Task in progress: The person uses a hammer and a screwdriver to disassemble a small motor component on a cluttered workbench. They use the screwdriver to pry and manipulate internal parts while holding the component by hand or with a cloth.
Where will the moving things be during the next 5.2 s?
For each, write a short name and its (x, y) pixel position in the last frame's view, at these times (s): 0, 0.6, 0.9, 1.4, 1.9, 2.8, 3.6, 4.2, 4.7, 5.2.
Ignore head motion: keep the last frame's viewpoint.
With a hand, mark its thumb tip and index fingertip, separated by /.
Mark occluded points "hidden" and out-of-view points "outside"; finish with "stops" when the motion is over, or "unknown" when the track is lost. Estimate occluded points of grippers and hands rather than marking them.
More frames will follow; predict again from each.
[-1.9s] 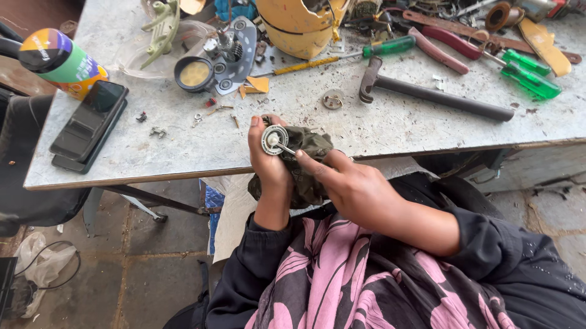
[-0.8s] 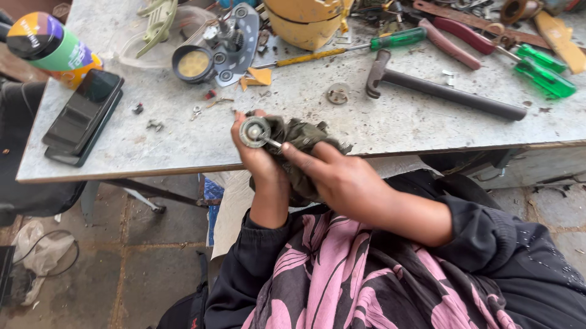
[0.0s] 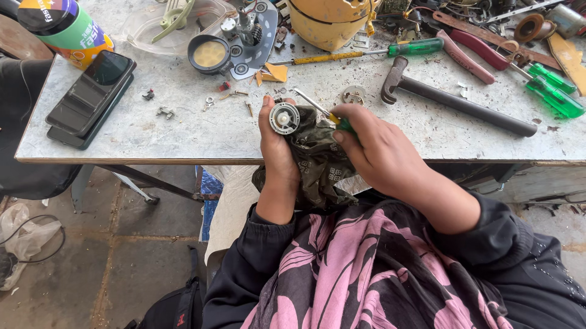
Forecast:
small green-handled screwdriver: (331, 117) (250, 89) (270, 80) (334, 145) (303, 141) (298, 139) (382, 129) stops
round grey motor component: (284, 119) (282, 126) (281, 121) (287, 125) (283, 127) (279, 122) (294, 110) (305, 113) (297, 127) (308, 146)
dark olive patterned cloth: (316, 164) (319, 158) (314, 153) (313, 161) (312, 161) (309, 164) (323, 150) (332, 152) (314, 177) (311, 184)
left hand: (263, 101)/(288, 102) (259, 110)/(278, 103) (260, 108)/(280, 106) (267, 104)/(289, 112) (258, 108)/(283, 111) (257, 116)/(260, 99) (286, 108)/(295, 100) (280, 107)/(288, 89) (271, 100)/(302, 107) (266, 143)/(306, 123)
right hand: (336, 137)/(335, 110) (257, 98)/(247, 82) (272, 90)/(263, 74) (351, 159)/(329, 134) (336, 170)/(313, 137) (336, 168)/(312, 140) (330, 183)/(318, 150) outside (314, 143)/(305, 126) (316, 152)/(320, 140)

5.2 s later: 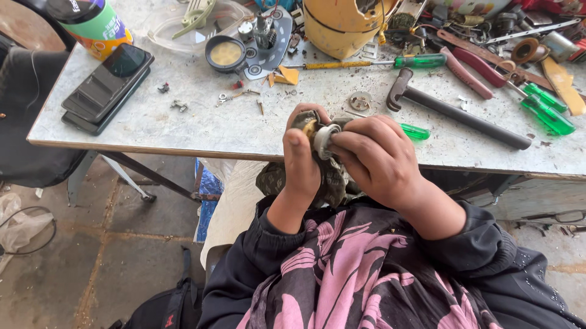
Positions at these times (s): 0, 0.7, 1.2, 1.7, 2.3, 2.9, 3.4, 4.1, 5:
round grey motor component: (327, 142) (360, 149) (376, 148) (369, 159) (408, 168) (384, 193) (389, 195) (401, 175) (394, 164)
yellow plastic knob: (309, 129) (344, 139) (355, 146) (369, 156) (386, 168) (382, 167) (386, 170) (383, 167) (379, 150)
dark olive patterned cloth: (328, 178) (333, 170) (332, 168) (344, 180) (372, 165) (379, 155) (381, 158) (386, 169) (391, 191)
left hand: (289, 134)/(325, 121) (344, 145)/(344, 125) (337, 142)/(334, 114) (365, 148)/(359, 129) (407, 189)/(388, 137) (385, 181)/(383, 149) (406, 181)/(394, 148) (387, 177)/(382, 122) (374, 154)/(382, 141)
right hand: (333, 148)/(339, 136) (350, 166)/(367, 127) (362, 169)/(381, 129) (361, 177)/(374, 134) (388, 182)/(415, 148) (384, 203)/(395, 175) (386, 197)/(400, 181) (397, 172)/(403, 166) (393, 176)/(410, 159)

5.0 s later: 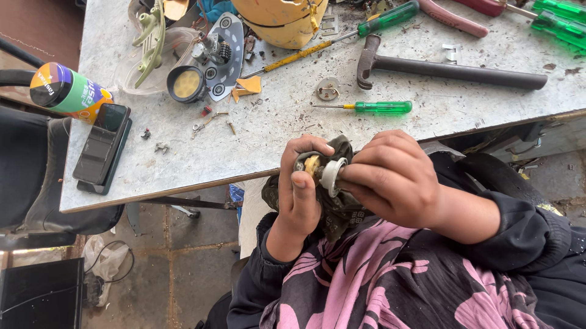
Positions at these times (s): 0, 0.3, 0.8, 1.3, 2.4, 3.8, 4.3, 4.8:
small green-handled screwdriver: (369, 107) (369, 107) (369, 107) (369, 107) (369, 107) (330, 175) (322, 165) (271, 155)
round grey motor component: (333, 176) (333, 177) (343, 161) (348, 179) (338, 176) (274, 154) (278, 148) (251, 148)
yellow plastic knob: (313, 166) (317, 163) (320, 159) (324, 173) (320, 162) (258, 145) hidden hidden
dark olive patterned cloth: (335, 207) (338, 217) (350, 219) (352, 224) (345, 226) (293, 192) (293, 189) (286, 186)
left hand: (296, 180)/(324, 149) (291, 166)/(331, 150) (310, 173)/(337, 143) (322, 192)/(336, 153) (301, 176)/(328, 143) (235, 145)/(269, 136) (251, 136)/(269, 134) (225, 139)/(239, 138)
right hand: (341, 186)/(345, 168) (339, 199)/(344, 175) (340, 185)/(336, 146) (342, 203)/(343, 154) (339, 208)/(335, 150) (348, 190)/(313, 168) (327, 185)/(305, 153) (306, 187)/(270, 159)

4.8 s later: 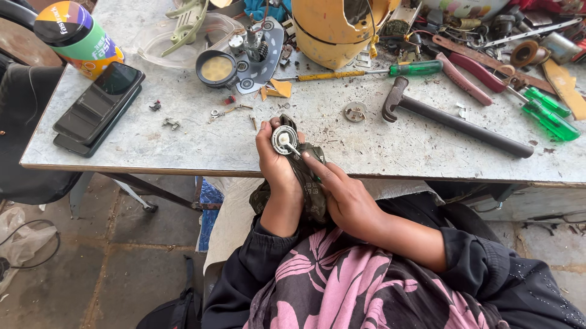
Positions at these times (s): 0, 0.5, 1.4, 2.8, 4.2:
small green-handled screwdriver: (298, 153) (324, 161) (371, 182) (399, 127) (399, 127)
round grey motor component: (285, 140) (307, 145) (329, 132) hidden (317, 122)
yellow plastic knob: hidden hidden (325, 151) (291, 130) (307, 151)
dark olive patterned cloth: (310, 185) (319, 193) (333, 198) (322, 164) (326, 184)
left hand: (262, 124)/(275, 128) (291, 122)/(302, 127) (312, 137)/(316, 125) (280, 123)/(286, 106) (308, 132)/(331, 120)
right hand: (329, 189)/(308, 154) (354, 194)/(332, 164) (367, 199)/(357, 161) (336, 121)/(324, 98) (372, 212)/(363, 209)

